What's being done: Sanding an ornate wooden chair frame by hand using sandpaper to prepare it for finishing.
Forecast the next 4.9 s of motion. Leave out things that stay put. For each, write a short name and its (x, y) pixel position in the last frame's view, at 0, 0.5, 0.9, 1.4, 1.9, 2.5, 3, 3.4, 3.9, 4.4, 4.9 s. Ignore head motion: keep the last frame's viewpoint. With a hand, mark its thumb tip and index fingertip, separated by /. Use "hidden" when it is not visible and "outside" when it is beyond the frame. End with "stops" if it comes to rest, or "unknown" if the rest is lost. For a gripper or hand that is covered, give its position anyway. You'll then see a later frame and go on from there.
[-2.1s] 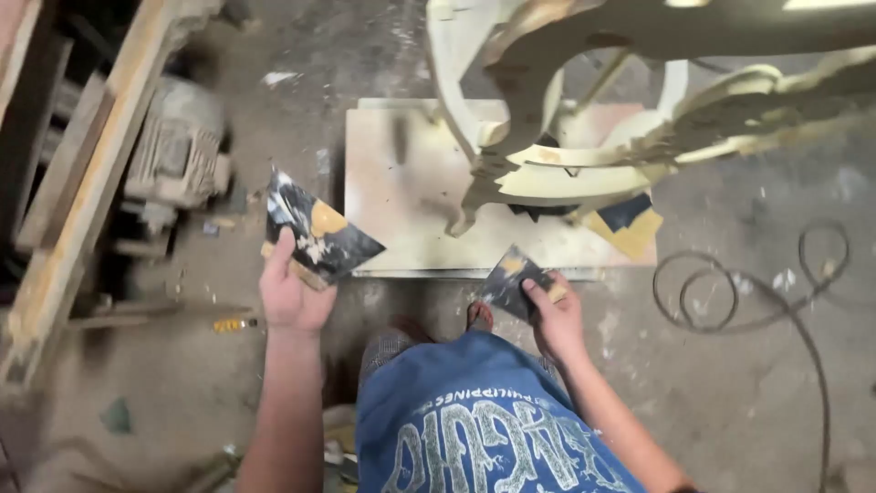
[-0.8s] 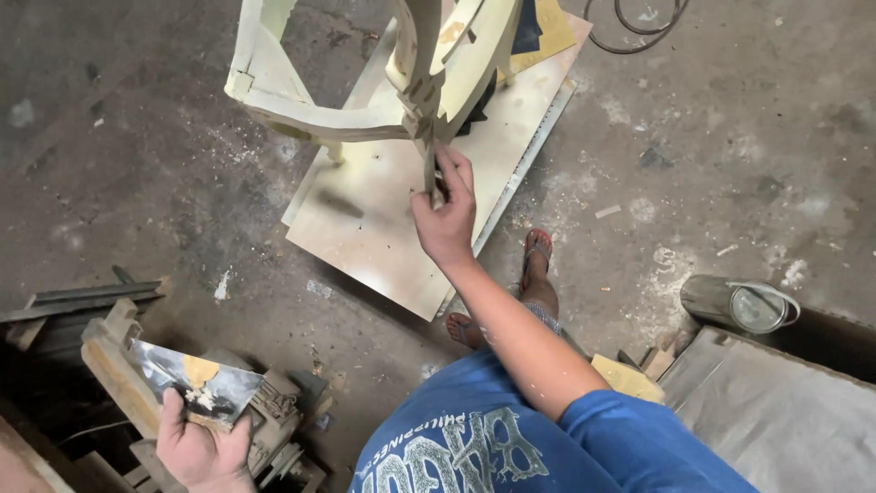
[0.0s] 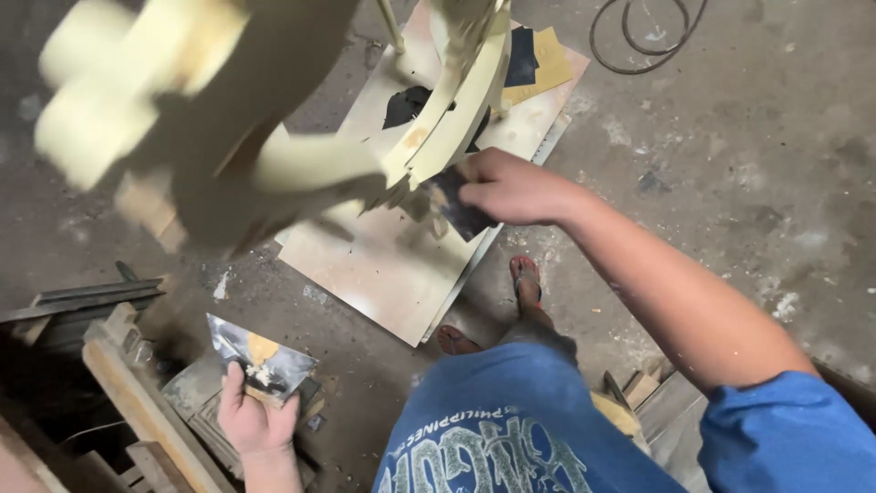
wide metal scraper with putty blob: (260, 362) (268, 351) (277, 356) (277, 348) (301, 344) (325, 348) (368, 324) (504, 338) (545, 338) (561, 327) (543, 282)
small dark scraper with wooden grip: (458, 201) (442, 191) (446, 188) (461, 206) (479, 267) (380, 329) (465, 172) (424, 163) (411, 167) (410, 163) (509, 240)
left hand: (234, 363)/(246, 337) (238, 351)/(251, 324) (241, 356)/(254, 330) (245, 347)/(257, 321) (280, 349)/(286, 323) (311, 334)/(319, 321) (346, 319)/(347, 306) (514, 362)/(482, 358) (527, 358)/(529, 363) (594, 349)/(543, 343) (511, 291)/(515, 280)
right hand: (471, 196)/(481, 204) (441, 186)/(447, 195) (448, 181)/(469, 174) (466, 229)/(481, 225) (480, 283)/(467, 252) (413, 375)/(376, 372) (497, 215)/(467, 208) (448, 139)/(415, 166) (429, 140)/(407, 165) (422, 137)/(405, 162) (524, 226)/(513, 226)

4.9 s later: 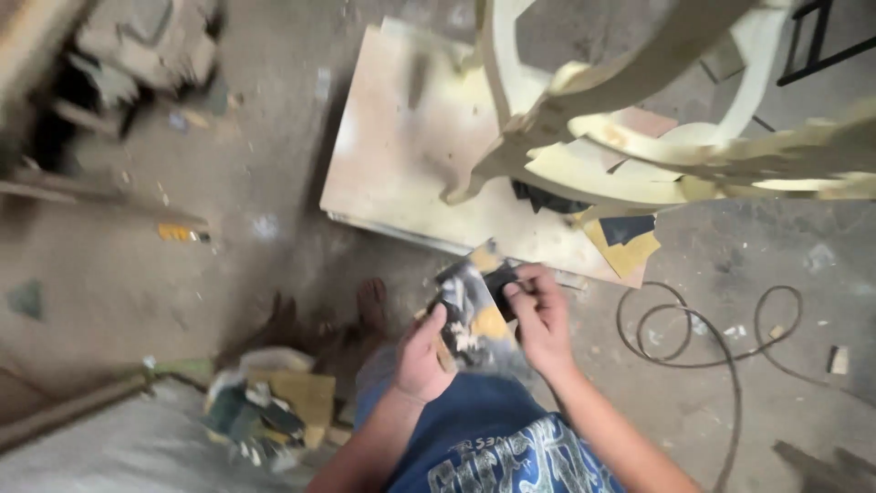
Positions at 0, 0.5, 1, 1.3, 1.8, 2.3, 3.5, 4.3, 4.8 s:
wide metal scraper with putty blob: (474, 323) (335, 296) (311, 280) (299, 274) (292, 268) (298, 265) (523, 333) (597, 316) (560, 302)
small dark scraper with wooden grip: (498, 277) (362, 264) (340, 247) (327, 243) (320, 240) (327, 248) (562, 306) (645, 306) (643, 275)
left hand: (453, 295)/(465, 296) (299, 277)/(346, 265) (274, 256)/(316, 240) (259, 253)/(302, 235) (256, 243)/(302, 223) (268, 240)/(308, 232) (503, 280)/(485, 294) (581, 291)/(581, 295) (535, 282)/(535, 282)
right hand: (517, 287)/(514, 277) (517, 203)/(531, 142) (499, 220)/(531, 151) (522, 199)/(543, 139) (495, 203)/(530, 139) (559, 311)/(603, 259) (675, 327)/(675, 277) (718, 354)/(679, 294) (671, 274)/(677, 269)

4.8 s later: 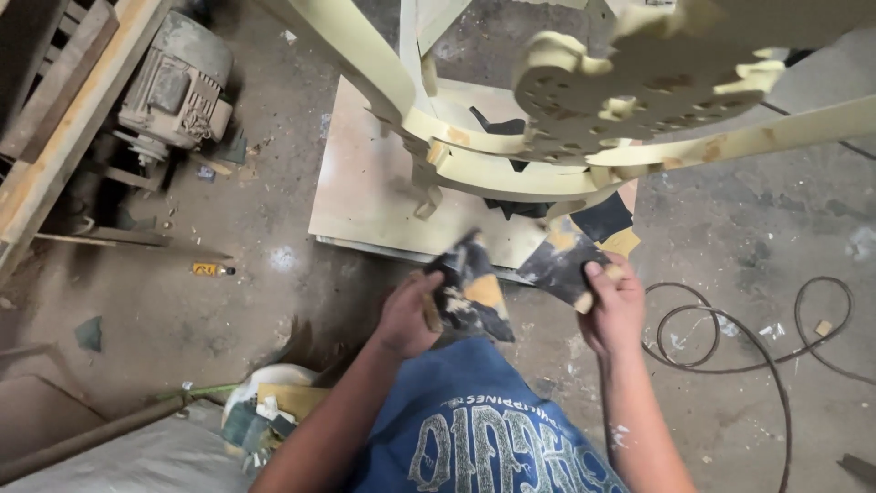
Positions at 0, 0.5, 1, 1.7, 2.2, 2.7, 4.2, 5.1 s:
wide metal scraper with putty blob: (471, 293) (429, 250) (422, 242) (379, 245) (355, 251) (347, 247) (331, 247) (353, 259)
small dark scraper with wooden grip: (564, 264) (463, 238) (453, 225) (406, 228) (380, 234) (372, 230) (352, 231) (378, 247)
left hand: (446, 276)/(447, 277) (399, 237)/(412, 229) (405, 207)/(402, 217) (357, 228)/(355, 238) (326, 241)/(314, 253) (318, 232)/(320, 242) (301, 227)/(288, 246) (325, 250)/(329, 251)
right hand: (589, 261)/(595, 256) (489, 291)/(507, 234) (469, 316)/(454, 243) (458, 242)/(463, 181) (424, 227)/(449, 163) (428, 234)/(455, 172) (409, 227)/(457, 174) (613, 256)/(593, 200)

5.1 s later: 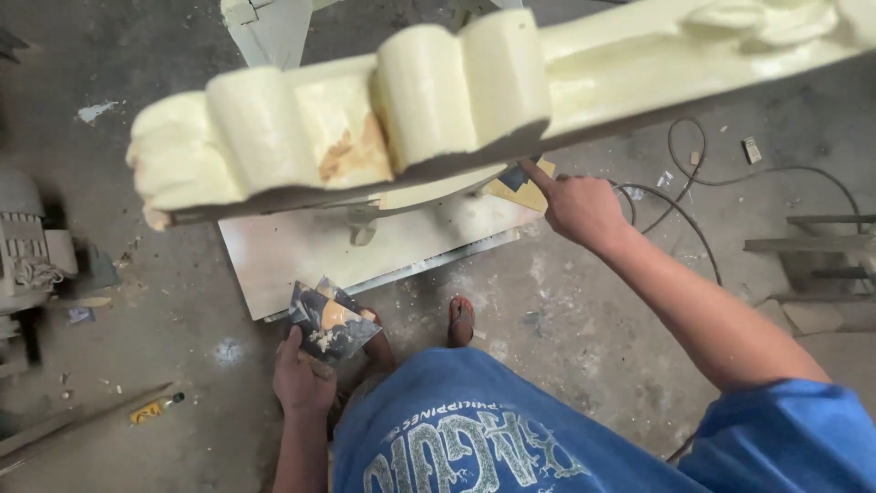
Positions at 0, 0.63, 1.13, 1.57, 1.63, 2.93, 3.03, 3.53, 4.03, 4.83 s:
wide metal scraper with putty blob: (328, 325) (333, 320) (341, 317) (390, 298) (391, 298) (397, 309) (397, 309) (391, 311) (393, 312) (398, 314)
small dark scraper with wooden grip: (346, 299) (350, 294) (361, 293) (418, 278) (422, 279) (418, 285) stops
left hand: (296, 332)/(300, 331) (308, 345)/(298, 331) (337, 358)/(305, 324) (358, 308)/(357, 294) (358, 290)/(365, 289) (367, 298)/(372, 302) (368, 297)/(373, 301) (361, 299)/(366, 303) (364, 300)/(371, 304) (365, 307)/(371, 310)
right hand: (565, 200)/(524, 159) (578, 195)/(531, 167) (568, 201)/(534, 176) (484, 320)/(445, 257) (479, 327)/(435, 269) (562, 210)/(524, 160) (564, 201)/(523, 157) (564, 195)/(533, 160) (560, 194)/(536, 160) (552, 192)/(535, 164)

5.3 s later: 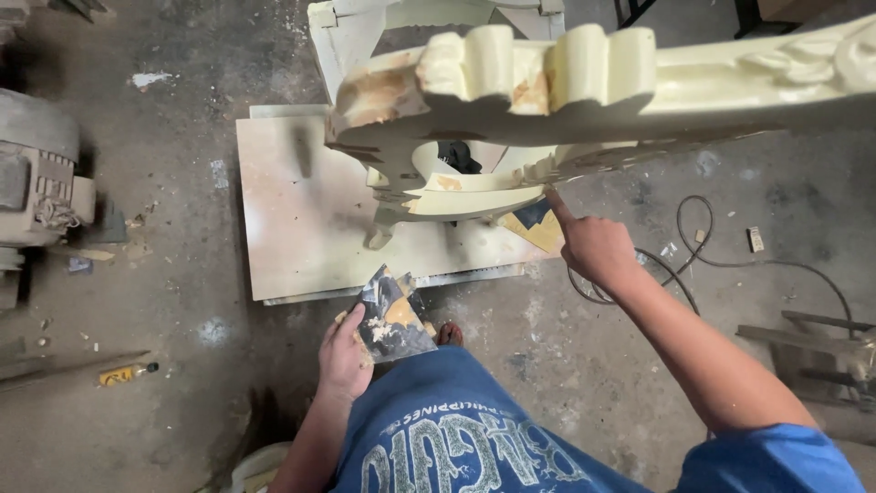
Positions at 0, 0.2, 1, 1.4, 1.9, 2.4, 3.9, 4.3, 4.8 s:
wide metal scraper with putty blob: (390, 320) (392, 321) (423, 360) (426, 366) (445, 317) (472, 319) (467, 405) (456, 419) (374, 306)
small dark scraper with wooden grip: (408, 288) (411, 288) (471, 346) (479, 352) (489, 325) (549, 361) (523, 417) (563, 384) (465, 382)
left hand: (365, 309)/(369, 314) (368, 303)/(373, 307) (432, 318)/(452, 337) (430, 326)/(461, 353) (432, 288)/(455, 294) (457, 289)/(478, 288) (464, 389)/(471, 373) (454, 397)/(459, 392) (365, 309)/(368, 295)
right hand: (573, 248)/(556, 203) (568, 281)/(562, 229) (465, 348)/(470, 323) (471, 362)/(479, 355) (479, 349)/(478, 330) (566, 372)/(572, 369) (525, 443)/(490, 441) (568, 427)/(528, 409) (476, 410)/(453, 387)

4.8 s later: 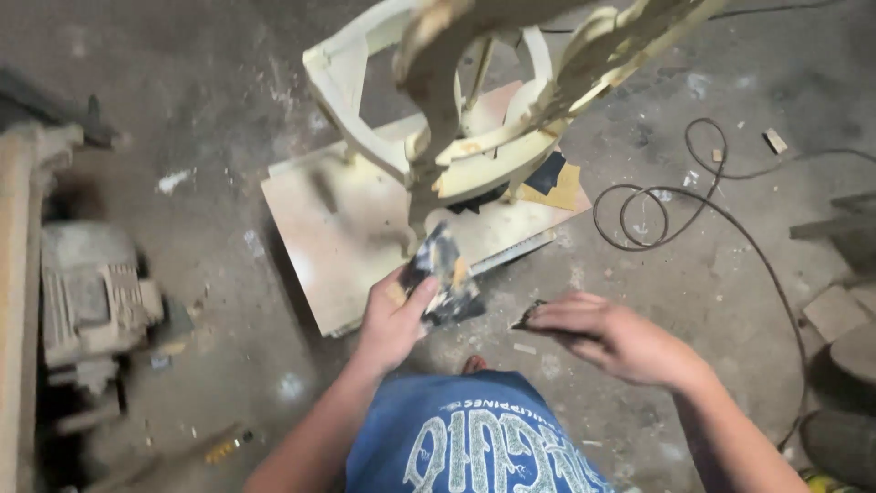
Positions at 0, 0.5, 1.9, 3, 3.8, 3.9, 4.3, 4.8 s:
wide metal scraper with putty blob: (441, 278) (326, 263) (335, 133) (325, 134) (324, 122) (325, 121) (329, 120) (347, 129)
small dark scraper with wooden grip: (542, 318) (532, 248) (515, 183) (497, 232) (493, 246) (490, 230) (391, 41) outside
ornate cream wooden chair frame: (479, 137) (479, 137) (451, 55) (442, 66) (440, 33) (439, 33) (427, 14) outside
left hand: (434, 282)/(433, 271) (336, 198)/(332, 226) (341, 93)/(327, 51) (350, 95)/(322, 74) (336, 89)/(323, 58) (336, 88)/(323, 58) (337, 74)/(326, 55) (331, 70)/(357, 28)
right hand: (561, 339)/(533, 326) (549, 237)/(538, 213) (528, 172)/(519, 159) (503, 238)/(507, 217) (493, 254)/(507, 236) (490, 239)/(507, 221) (395, 82)/(378, 67) (380, 50)/(360, 22)

